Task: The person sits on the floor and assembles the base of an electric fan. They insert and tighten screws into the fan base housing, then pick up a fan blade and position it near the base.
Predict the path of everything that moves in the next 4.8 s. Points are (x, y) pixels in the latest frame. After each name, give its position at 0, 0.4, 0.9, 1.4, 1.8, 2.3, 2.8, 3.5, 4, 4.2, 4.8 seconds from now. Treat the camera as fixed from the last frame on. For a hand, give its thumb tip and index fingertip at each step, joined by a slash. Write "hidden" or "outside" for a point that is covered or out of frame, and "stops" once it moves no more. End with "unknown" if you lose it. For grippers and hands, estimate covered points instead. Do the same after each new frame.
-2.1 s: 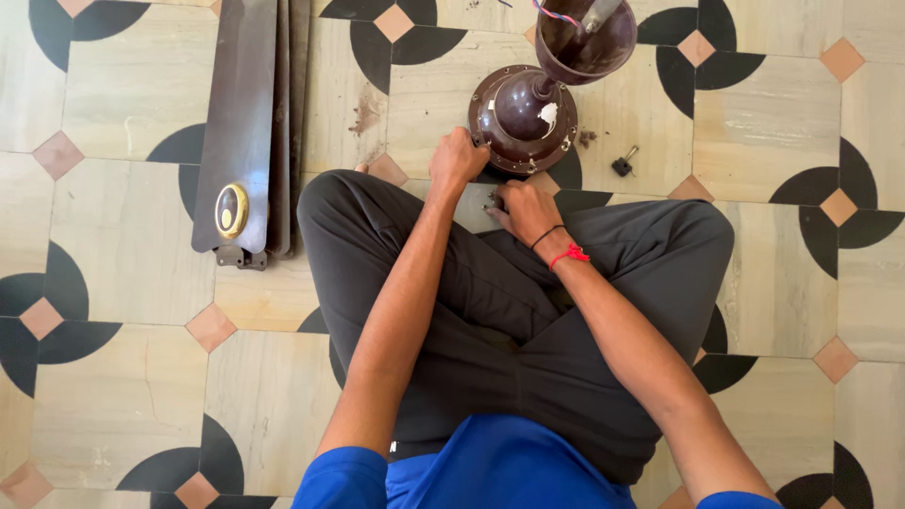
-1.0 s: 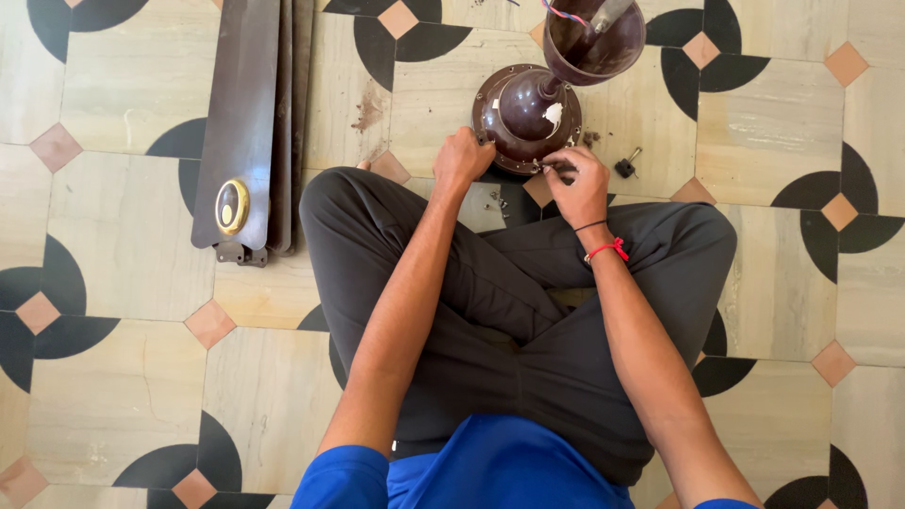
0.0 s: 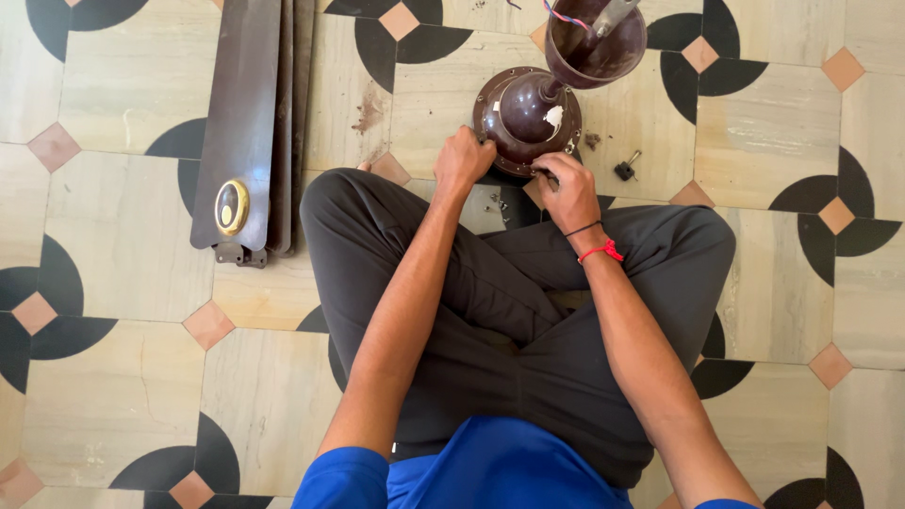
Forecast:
left hand: (487, 145)/(472, 144) (487, 143)/(473, 141) (486, 145)/(473, 144) (482, 147)/(473, 142) (482, 145)/(473, 141) (477, 124)/(459, 115) (474, 123)/(468, 125) (482, 120)/(465, 102) (504, 113)/(478, 83) (536, 158)/(496, 86) (536, 158)/(500, 90)
right hand: (540, 175)/(536, 163) (539, 178)/(534, 166) (534, 176)/(534, 165) (532, 177)/(533, 165) (536, 175)/(536, 165) (530, 180)/(535, 167) (531, 181)/(531, 170) (527, 184)/(527, 172) (527, 181)/(534, 176) (523, 183)/(535, 175) (531, 182)/(532, 172)

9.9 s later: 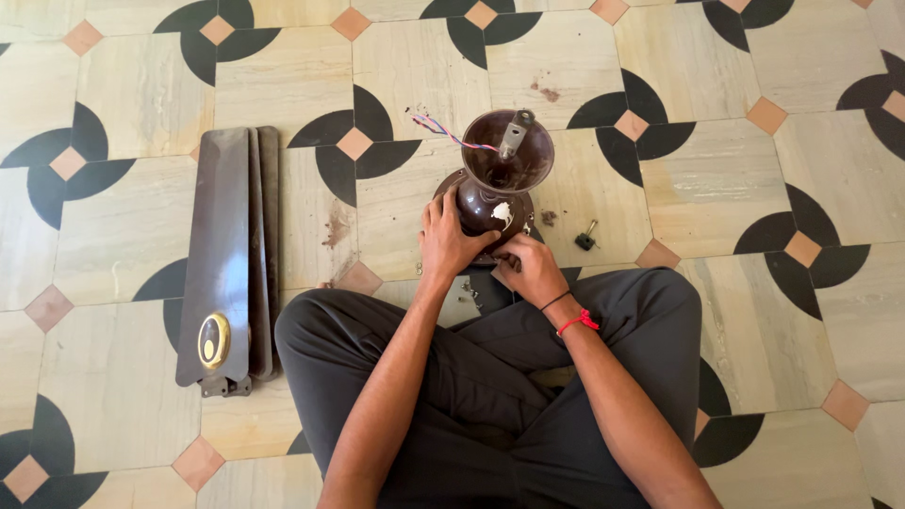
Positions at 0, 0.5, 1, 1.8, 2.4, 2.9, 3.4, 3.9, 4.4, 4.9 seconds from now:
brown ceiling fan motor housing with downrod and canopy: (485, 201) (487, 199) (487, 199) (489, 186) stops
left hand: (496, 237)/(452, 187) (495, 236)/(453, 184) (489, 239)/(454, 185) (441, 200)/(444, 216) (435, 200)/(440, 211) stops
right hand: (502, 262)/(496, 253) (501, 261)/(498, 253) (495, 261)/(502, 257) (494, 252)/(494, 241) (494, 251)/(499, 247) (494, 245)/(501, 242) stops

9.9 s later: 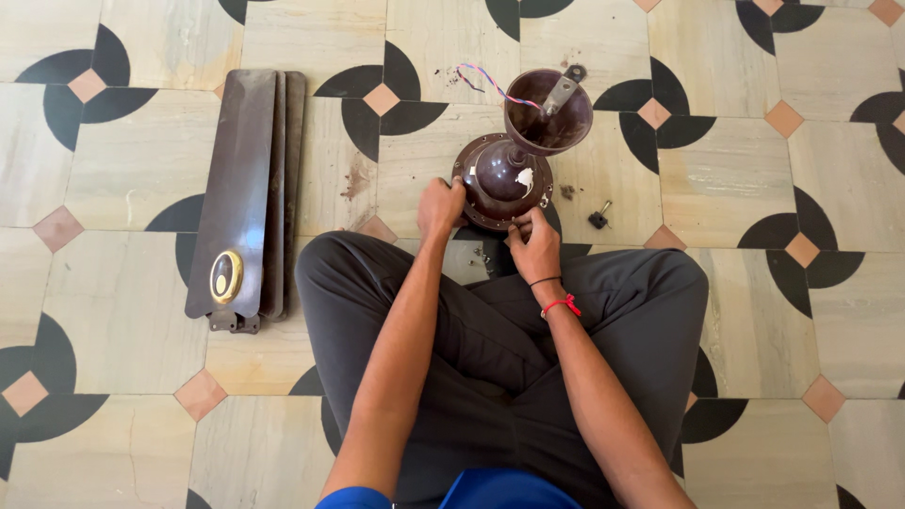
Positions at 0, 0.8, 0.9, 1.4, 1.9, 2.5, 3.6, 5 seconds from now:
left hand: (457, 179)/(450, 192) (454, 177)/(451, 162) (454, 177)/(451, 162) (460, 176)/(455, 159) (458, 180)/(459, 157) (458, 179)/(448, 157) stops
right hand: (511, 225)/(518, 224) (510, 226)/(516, 224) (510, 225)/(517, 224) (510, 226)/(517, 223) (509, 226)/(516, 224) (509, 227)/(516, 224) (495, 226)/(530, 177) (510, 218)/(534, 189)

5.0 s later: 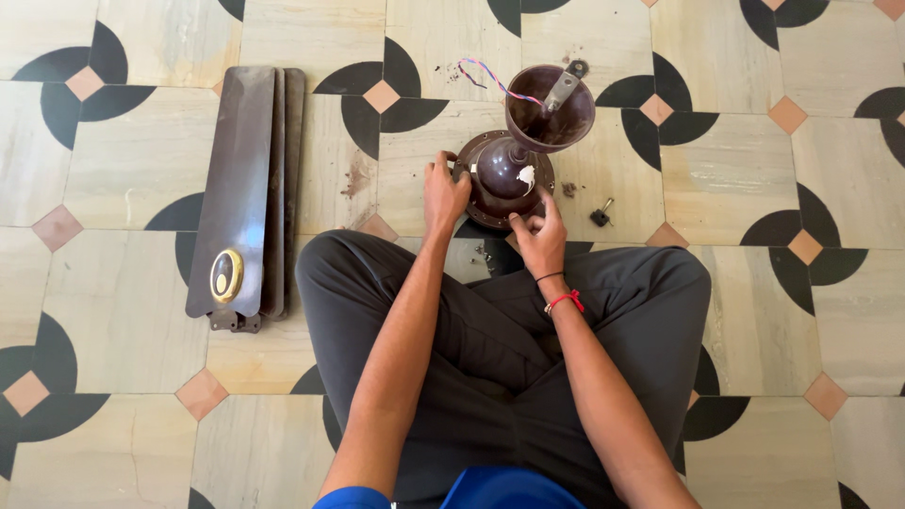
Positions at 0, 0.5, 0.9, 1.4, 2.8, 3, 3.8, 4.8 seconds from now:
right hand: (513, 215)/(537, 186) (505, 218)/(538, 175) (505, 218)/(537, 175) (504, 222)/(538, 182) (506, 232)/(523, 194) (511, 226)/(518, 218) stops

